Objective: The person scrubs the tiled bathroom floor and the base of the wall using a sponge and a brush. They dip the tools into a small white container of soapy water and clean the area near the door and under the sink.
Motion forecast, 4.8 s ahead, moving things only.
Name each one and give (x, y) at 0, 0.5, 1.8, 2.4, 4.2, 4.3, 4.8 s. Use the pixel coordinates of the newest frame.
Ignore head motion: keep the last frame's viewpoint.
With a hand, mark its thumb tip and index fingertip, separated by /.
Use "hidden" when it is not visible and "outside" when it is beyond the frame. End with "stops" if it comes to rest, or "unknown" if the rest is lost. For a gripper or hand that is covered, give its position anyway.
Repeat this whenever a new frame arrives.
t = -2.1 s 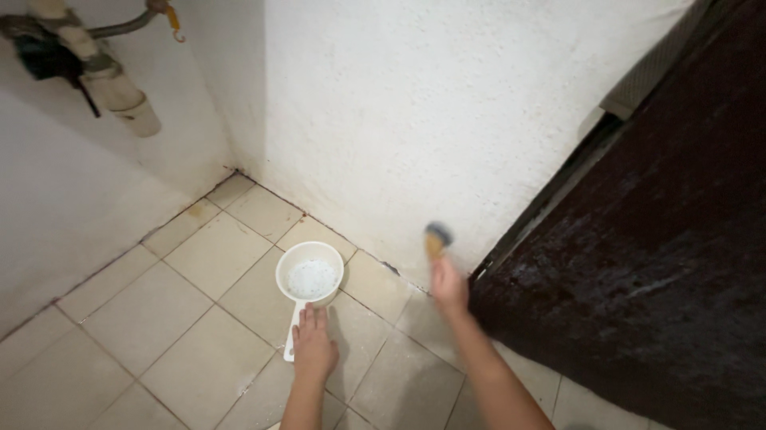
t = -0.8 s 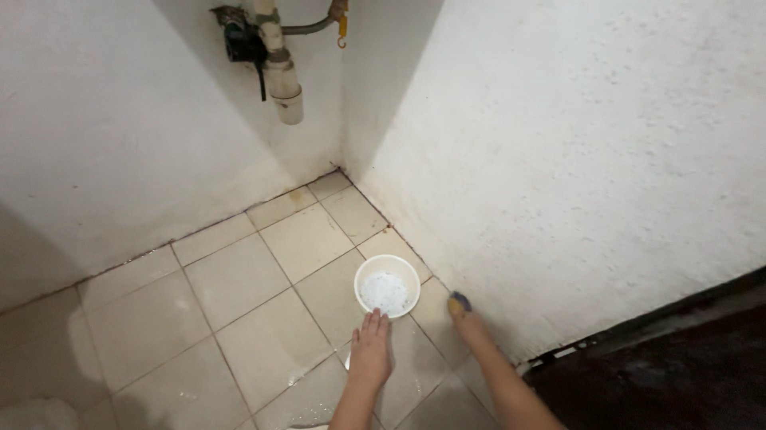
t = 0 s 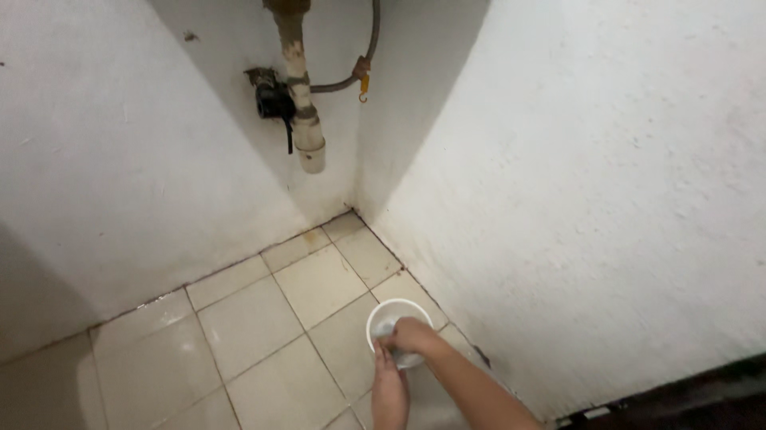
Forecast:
yellow-handled scrub brush: (385, 330) (442, 169) (413, 256) (414, 230) (397, 193) (399, 201) (394, 189)
white plastic water dipper: (399, 332) (389, 303) stops
left hand: (397, 370)/(382, 341) (366, 383)/(328, 353) (370, 384)/(313, 338) (371, 383)/(314, 338) (361, 365)/(329, 325) unknown
right hand: (385, 335)/(400, 335) (448, 203)/(448, 203) (422, 263)/(421, 260) (423, 245)/(424, 245) (402, 202)/(404, 204) (404, 212)/(406, 214) (397, 211)/(400, 206)

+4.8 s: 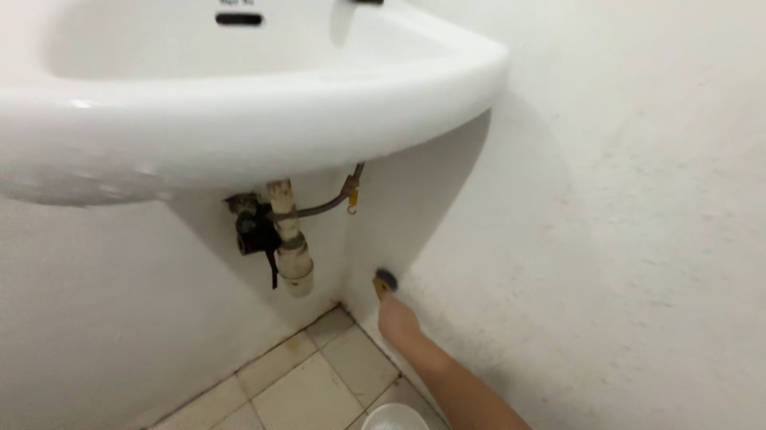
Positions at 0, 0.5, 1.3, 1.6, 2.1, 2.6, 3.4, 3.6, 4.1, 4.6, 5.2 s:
yellow-handled scrub brush: (383, 283) (372, 273) (368, 276) (377, 274) (376, 273) (375, 306) (343, 256) (340, 289) (343, 297) (340, 299) (379, 409)
right hand: (388, 310)/(391, 301) (379, 299)/(377, 298) (369, 305)/(371, 292) (379, 304)/(380, 293) (379, 299)/(379, 296) (379, 321)/(377, 324) (348, 282)/(347, 271) (343, 312)/(346, 303) (348, 317)/(346, 309) (343, 311)/(345, 308) (383, 412)/(400, 418)

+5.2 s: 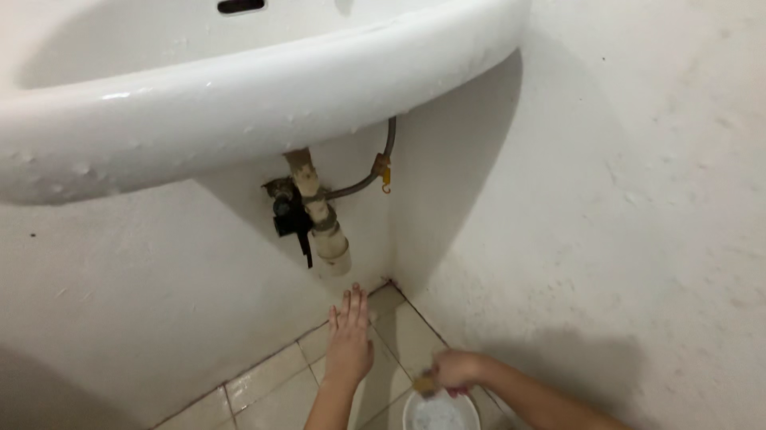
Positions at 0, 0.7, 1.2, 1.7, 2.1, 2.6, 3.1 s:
yellow-handled scrub brush: (427, 383) (435, 416) (448, 238) (434, 238) (429, 266) (427, 283) (434, 278)
left hand: (361, 343)/(361, 292) (366, 337)/(363, 288) (368, 330)/(367, 282) (358, 325)/(357, 278) stops
right hand: (432, 386)/(448, 394) outside/(452, 429) (459, 276)/(460, 266) (441, 270)/(445, 271) (438, 291)/(440, 293) (436, 301)/(438, 304) (440, 298)/(442, 299)

